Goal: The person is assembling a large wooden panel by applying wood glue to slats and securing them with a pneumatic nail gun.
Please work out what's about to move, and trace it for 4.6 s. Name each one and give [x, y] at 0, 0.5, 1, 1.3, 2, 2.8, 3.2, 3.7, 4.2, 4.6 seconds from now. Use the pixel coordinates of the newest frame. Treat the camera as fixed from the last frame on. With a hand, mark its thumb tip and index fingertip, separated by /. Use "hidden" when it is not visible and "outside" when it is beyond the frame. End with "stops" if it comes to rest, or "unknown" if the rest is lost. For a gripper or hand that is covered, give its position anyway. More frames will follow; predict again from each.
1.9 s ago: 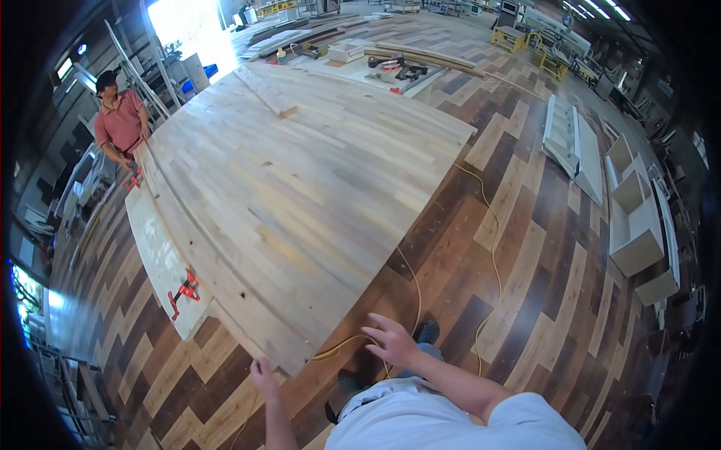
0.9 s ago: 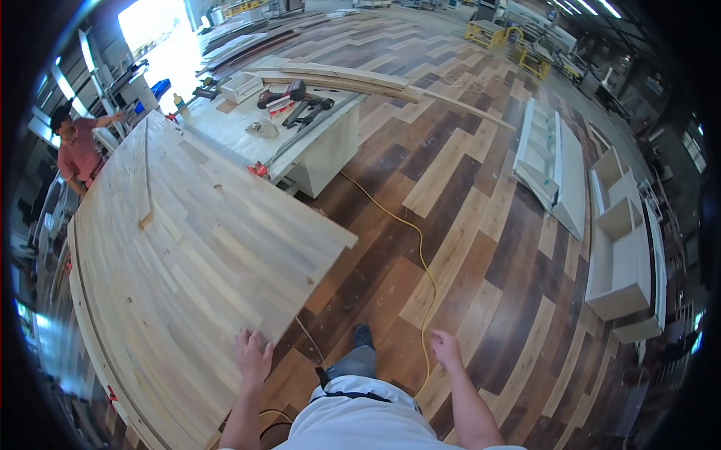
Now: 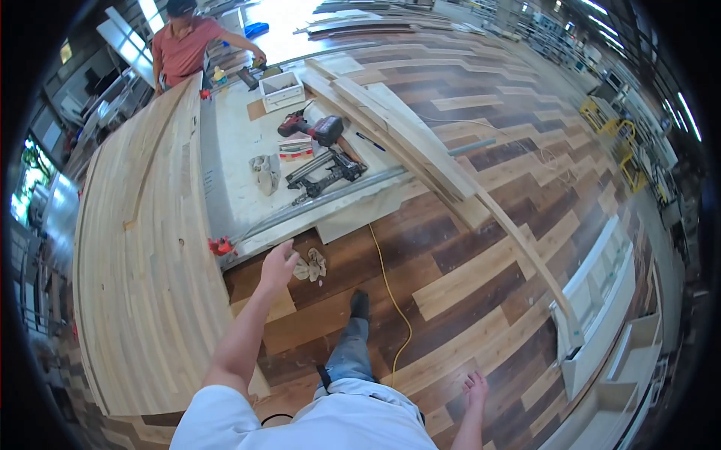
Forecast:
black pneumatic nail gun: [327, 174] [326, 175] [338, 189] [376, 274] outside outside [133, 437] [121, 427] [119, 421] [118, 412]
left hand: [298, 254]/[293, 241] [334, 196]/[329, 189] [357, 213]/[344, 206] [404, 290]/[394, 289] outside outside outside/[117, 444] [59, 371]/[50, 352] [129, 435]/[112, 419] [127, 423]/[116, 413]
right hand: [472, 375]/[472, 373] [479, 311]/[481, 307] [462, 296]/[460, 295] [413, 293]/[398, 284] [342, 449]/[320, 440] outside [136, 436]/[133, 430] [126, 435]/[122, 420] [129, 423]/[122, 410] [123, 415]/[118, 402]

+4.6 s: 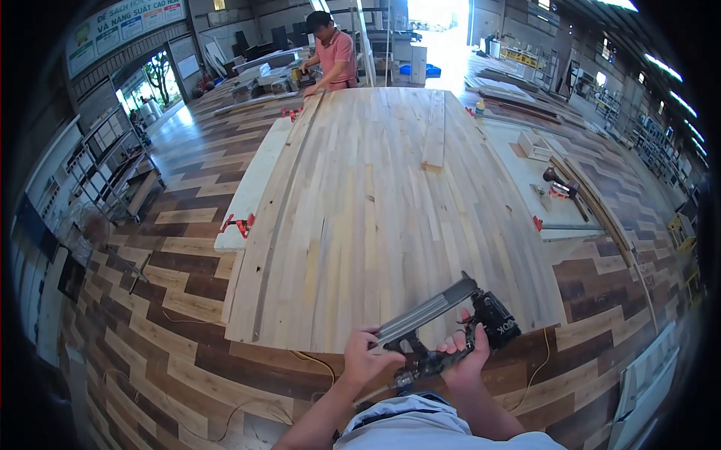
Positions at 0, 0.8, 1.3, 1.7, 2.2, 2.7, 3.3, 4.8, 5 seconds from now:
black pneumatic nail gun: [448, 328] [436, 327] [446, 322] [468, 302] [462, 299] [462, 289] [475, 272] stops
small red and white nail box: [560, 190] [560, 190] [560, 190] [560, 190] [560, 190] [560, 190] [560, 190] [549, 191] [545, 185]
left hand: [404, 357]/[380, 341] [355, 351]/[349, 339] [374, 347]/[381, 326] [417, 309]/[422, 284] [416, 283]/[421, 268] [405, 352]/[399, 351] [443, 353]/[435, 356] [562, 306]/[559, 309] [569, 275]/[567, 276]
right hand: [481, 324]/[463, 312] [483, 321]/[461, 307] [483, 325]/[464, 310] [502, 308]/[487, 289] [487, 302]/[475, 287] [478, 284]/[472, 283] [495, 280]/[489, 286] [545, 199]/[545, 201] [541, 193]/[541, 196]

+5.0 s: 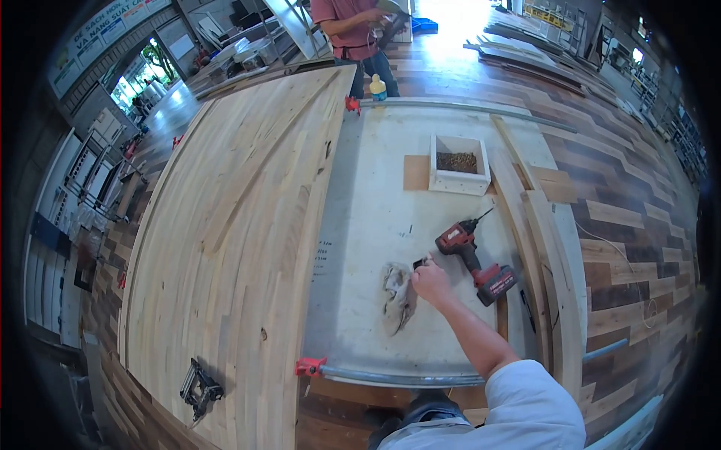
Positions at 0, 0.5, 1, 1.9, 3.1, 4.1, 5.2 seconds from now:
small red and white nail box: [426, 267] [427, 269] [430, 273] [426, 278] [423, 283] stops
left hand: outside [362, 410]/[361, 406] [384, 369]/[382, 367] [385, 368]/[380, 366] [387, 368]/[383, 367] outside outside
right hand: [418, 277]/[421, 279] [422, 276]/[423, 272] [420, 274]/[424, 270] [428, 267]/[435, 265] [400, 222]/[398, 223] outside [231, 380]/[246, 385]

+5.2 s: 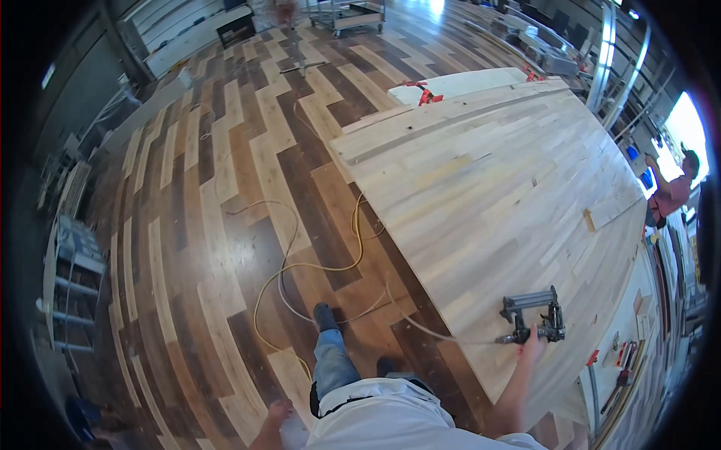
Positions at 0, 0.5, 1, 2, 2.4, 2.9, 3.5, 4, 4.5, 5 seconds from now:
black pneumatic nail gun: [533, 317] [518, 309] [515, 287] [515, 297] stops
short wooden block: [377, 118] [377, 118] [385, 119] stops
long wooden slat: [467, 108] [467, 108] [467, 108] [444, 122] [445, 128] [445, 128] [444, 126] [447, 120] [446, 120] [452, 111]
left hand: [288, 401]/[291, 401] [309, 188]/[308, 185] [365, 137]/[365, 130] [375, 146]/[375, 133] [390, 142]/[384, 130] stops
right hand: [532, 322]/[526, 332] [523, 327]/[526, 331] [510, 304]/[522, 315] [380, 158]/[384, 165] [381, 160]/[398, 163] [388, 156]/[398, 158] [354, 173]/[366, 163] [344, 164]/[347, 158] stops

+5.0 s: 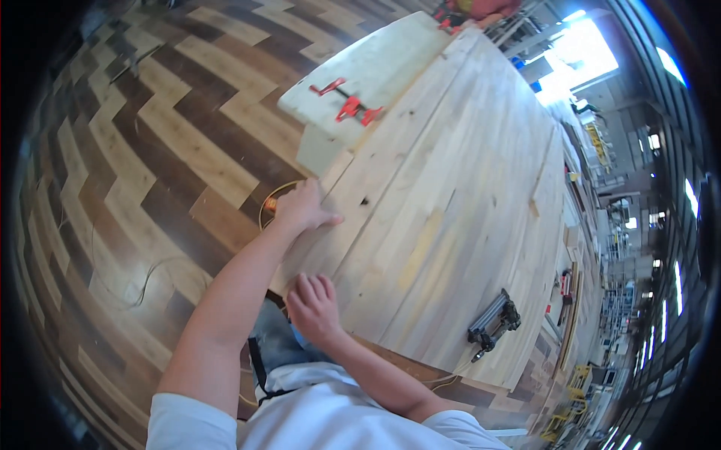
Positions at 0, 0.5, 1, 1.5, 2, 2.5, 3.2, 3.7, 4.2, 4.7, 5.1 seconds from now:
black pneumatic nail gun: [493, 323] [493, 323] [493, 323] [493, 323] [493, 323] [494, 332] [464, 304] [380, 307] [405, 244] [357, 318] [336, 325]
short wooden block: [323, 186] [326, 182] [334, 179] [334, 176] [326, 183] [325, 181] [324, 187] [325, 190] [328, 191] [331, 186] [333, 185]
long wooden slat: [403, 129] [409, 131] [386, 147] [386, 149] [406, 147] [415, 145] [396, 142] [389, 136] [397, 135] [382, 140] [380, 142]
right hand: [293, 301]/[295, 290] [296, 309]/[292, 292] [302, 300]/[301, 287] [291, 294]/[298, 287] [294, 303]/[297, 294] [504, 334]/[503, 341] [468, 309]/[468, 295] [375, 317]/[377, 305] [400, 240]/[405, 242] [351, 342]/[356, 326] [335, 351]/[339, 332]

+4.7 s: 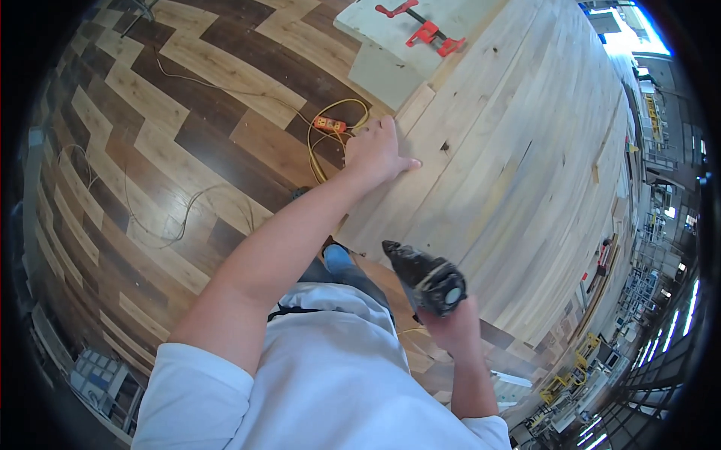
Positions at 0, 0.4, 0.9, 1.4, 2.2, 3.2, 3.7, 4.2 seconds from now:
black pneumatic nail gun: [426, 281] [403, 285] [376, 276] [413, 245] [404, 228] [459, 178] [481, 121] [510, 110]
short wooden block: [401, 124] [403, 124] [406, 121] [408, 119] [400, 130] [394, 140] stops
long wooden slat: [471, 84] [474, 85] [477, 86] [476, 87] [471, 87] [481, 73] stops
left hand: [415, 166]/[386, 131] [419, 166]/[387, 130] [419, 167]/[389, 129] [417, 167]/[388, 130] [404, 158]/[384, 130] [395, 147]/[381, 137] [395, 150]/[382, 138] [391, 151]/[378, 137]
right hand: [418, 306]/[424, 289] [400, 312]/[405, 293] [385, 307]/[386, 279] [408, 277]/[416, 257] [405, 253]/[413, 246] [458, 175]/[463, 175] [480, 112]/[484, 122] [512, 100]/[510, 109]

